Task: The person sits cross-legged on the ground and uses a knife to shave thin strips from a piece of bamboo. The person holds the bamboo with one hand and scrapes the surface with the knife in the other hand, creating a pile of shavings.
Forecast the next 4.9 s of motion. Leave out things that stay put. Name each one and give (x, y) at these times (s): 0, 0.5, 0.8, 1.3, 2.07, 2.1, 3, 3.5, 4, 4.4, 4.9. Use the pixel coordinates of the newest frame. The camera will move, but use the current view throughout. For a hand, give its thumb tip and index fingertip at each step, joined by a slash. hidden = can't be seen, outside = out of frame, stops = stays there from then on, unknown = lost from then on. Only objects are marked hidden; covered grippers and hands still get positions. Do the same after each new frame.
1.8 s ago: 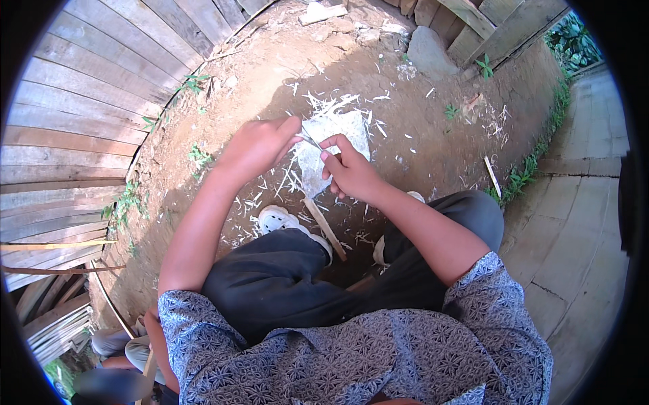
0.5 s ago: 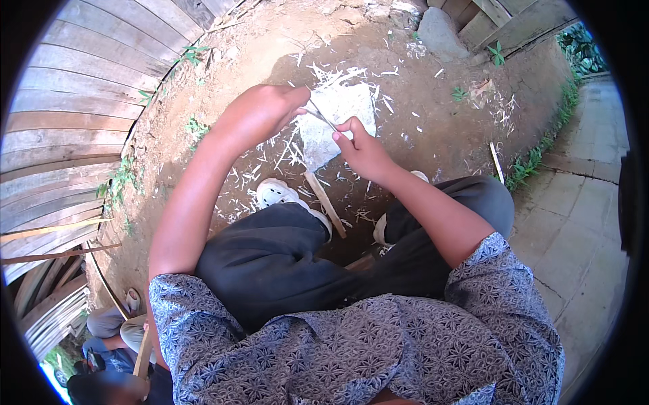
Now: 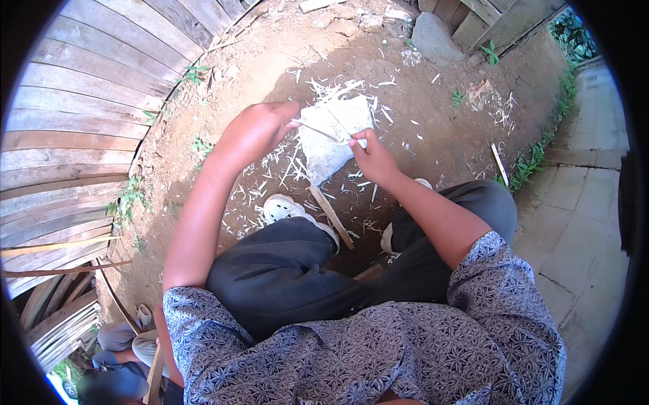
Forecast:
small carving knife: (344, 128) (317, 125) (322, 134) (325, 136) (347, 148) (349, 151) (322, 133) (321, 121) (323, 135) (332, 140) (337, 141)
short thin bamboo strip: (310, 128) (303, 120) (300, 121) (295, 112) (306, 127) (307, 127) (301, 129) (294, 127) (306, 129) (311, 132) (312, 131)
left hand: (300, 125)/(291, 120) (295, 125)/(290, 119) (291, 124)/(285, 120) (273, 120)/(273, 118) (286, 130)/(284, 129) (287, 129)/(285, 128) (289, 130)/(284, 127) (277, 128)/(275, 126) (298, 130)/(297, 122) stops
right hand: (351, 144)/(357, 141) (321, 137)/(324, 132) (332, 147)/(338, 142) (333, 149)/(336, 151) (347, 158)/(350, 153) (352, 160)/(356, 155) (332, 146)/(338, 142) (327, 142)/(327, 129) (334, 155)/(331, 141) (334, 157)/(333, 144) (338, 158)/(339, 143)

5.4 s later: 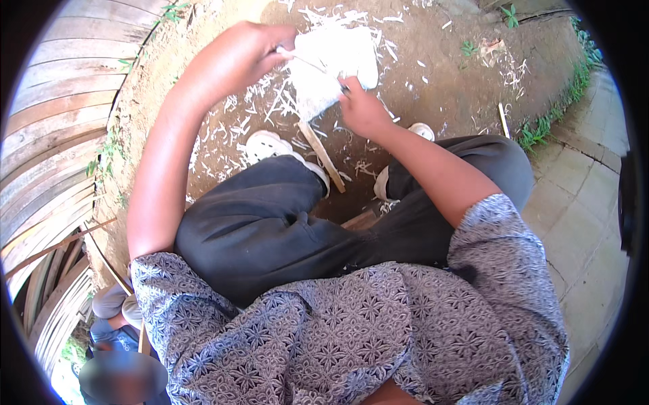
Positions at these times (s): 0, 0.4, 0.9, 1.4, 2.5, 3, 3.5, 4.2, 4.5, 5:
small carving knife: (335, 78) (333, 60) (303, 61) (321, 61) (313, 51) (308, 62) (330, 67) (319, 62) (313, 60) (304, 51)
short thin bamboo strip: (299, 58) (289, 51) (286, 54) (292, 53) (279, 56) (278, 50) (290, 46) stops
left hand: (289, 55)/(286, 48) (275, 50)/(271, 44) (274, 55)/(270, 49) (276, 55)/(273, 49) (259, 56)/(261, 52) (261, 49)/(261, 45) (275, 48)/(276, 45) stops
right hand: (342, 98)/(343, 83) (339, 80)/(340, 71) (318, 77)/(317, 71) (327, 74)/(324, 67) (322, 66)/(320, 58) (320, 74)/(318, 65) (326, 78)/(326, 67) (327, 74)/(327, 67) (323, 76)/(321, 63) (319, 74)/(318, 61)

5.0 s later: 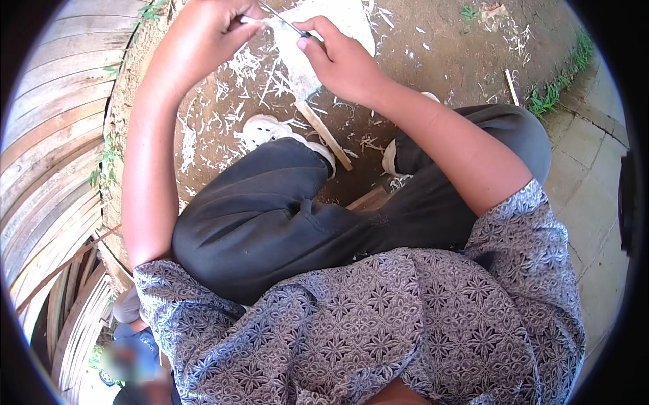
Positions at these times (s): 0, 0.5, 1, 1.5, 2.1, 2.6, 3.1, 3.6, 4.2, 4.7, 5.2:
small carving knife: (291, 25) (299, 33) (298, 34) (322, 36) (309, 38) (338, 47) (315, 14) (321, 18) (341, 9) (313, 28) (331, 37)
short thin bamboo strip: (269, 23) (263, 27) (263, 26) (275, 26) (267, 29) (270, 28) (280, 47) (264, 48) (262, 35) (297, 20) (310, 23)
left hand: (257, 27)/(257, 22) (256, 26)/(255, 21) (255, 25)/(251, 24) (260, 30)/(257, 26) (261, 27)/(256, 24) (254, 32)/(252, 28) (266, 55)/(266, 49) (250, 54)/(249, 49) (249, 43)/(241, 39) (284, 13)/(266, 8) (293, 13)/(276, 8)
right hand: (310, 47)/(309, 35) (317, 48)/(316, 38) (314, 50)/(313, 39) (323, 48)/(321, 40) (324, 53)/(323, 46) (338, 54)/(343, 46) (310, 36)/(322, 42) (315, 33)/(327, 37) (333, 23)/(342, 23) (321, 49)/(320, 34) (331, 53)/(330, 39)

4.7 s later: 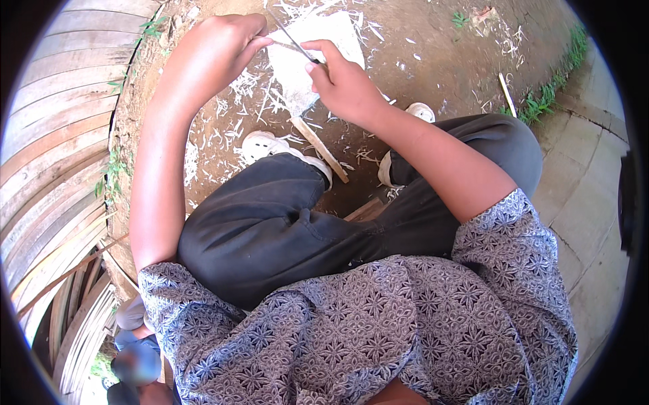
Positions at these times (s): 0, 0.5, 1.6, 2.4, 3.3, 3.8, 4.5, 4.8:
small carving knife: (300, 49) (318, 56) (329, 69) (311, 47) (297, 46) (320, 54) (314, 51) (290, 55)
short thin bamboo strip: (282, 45) (294, 47) (294, 46) (274, 36) (277, 34) (289, 35) (287, 33) (265, 62)
left hand: (269, 39)/(253, 34) (278, 39)/(261, 34) (284, 38)/(266, 32) (264, 36)/(231, 38) (270, 33)/(237, 38) (282, 36)/(248, 36) (282, 34)/(247, 37) (256, 62)/(229, 65)
right hand: (308, 69)/(307, 54) (319, 71)/(318, 57) (330, 80)/(329, 67) (318, 63)/(319, 51) (309, 64)/(310, 55) (325, 68)/(327, 58) (323, 65)/(324, 54) (304, 72)/(302, 63)

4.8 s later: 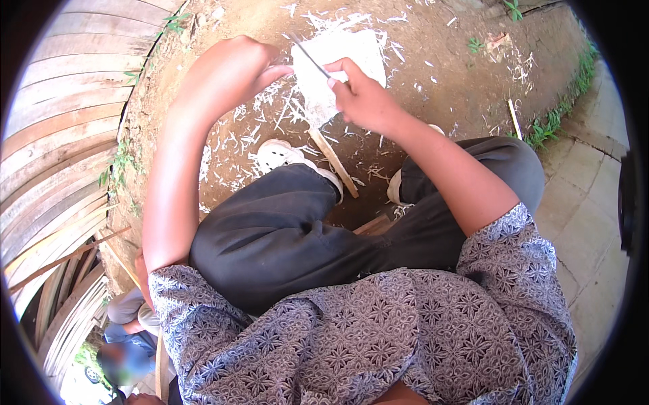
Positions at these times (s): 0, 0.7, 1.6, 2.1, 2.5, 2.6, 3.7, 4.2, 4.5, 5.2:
small carving knife: (318, 67) (318, 78) (327, 90) (321, 81) (325, 85) (325, 86) (324, 72) (340, 58) (315, 70) (327, 47)
short thin bamboo strip: (297, 71) (305, 86) (303, 93) (298, 92) (307, 95) (307, 95) (303, 86) (307, 76) (310, 68) hidden
left hand: (289, 69)/(261, 68) (292, 99)/(276, 89) (304, 140)/(303, 137) (294, 141)/(294, 137) (311, 123)/(304, 128) (313, 122)/(307, 128) (294, 117)/(293, 115) (281, 83)/(281, 68) (292, 78)/(290, 71) (292, 76)/(290, 68)
right hand: (331, 85)/(328, 76) (328, 89)/(334, 89) (338, 93)/(347, 90) (332, 85)/(342, 80) (335, 91)/(346, 88) (335, 91)/(346, 89) (336, 76)/(349, 75) (339, 77)/(343, 60) (325, 83)/(325, 74) (332, 64)/(335, 56)

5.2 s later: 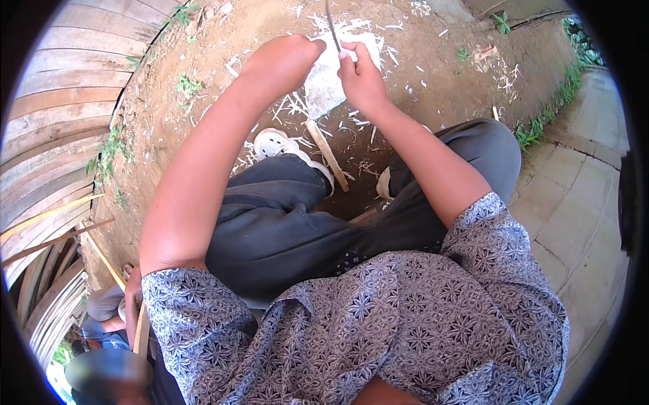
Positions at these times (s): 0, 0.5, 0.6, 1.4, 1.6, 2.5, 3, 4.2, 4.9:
small carving knife: (337, 43) (344, 68) (339, 68) (339, 56) (350, 74) (339, 59) (337, 61) (341, 59) (343, 38)
short thin bamboo strip: hidden hidden hidden (322, 37) (331, 47) (316, 42) (313, 40) (321, 40) (321, 41)
left hand: (305, 63)/(304, 56) (317, 60)/(316, 54) (312, 61)/(310, 53) (320, 32)/(314, 28) (329, 31)/(324, 26) (318, 40)/(316, 35) (315, 39)/(311, 34) (318, 35)/(314, 33) (318, 42)/(317, 34)
right hand: (340, 57)/(343, 52) (347, 78)/(350, 72) (344, 81)/(347, 75) (345, 71)/(347, 62) (350, 84)/(355, 76) (346, 70)/(352, 63) (342, 73)/(348, 68) (343, 62)/(351, 53) (344, 54)/(348, 52)

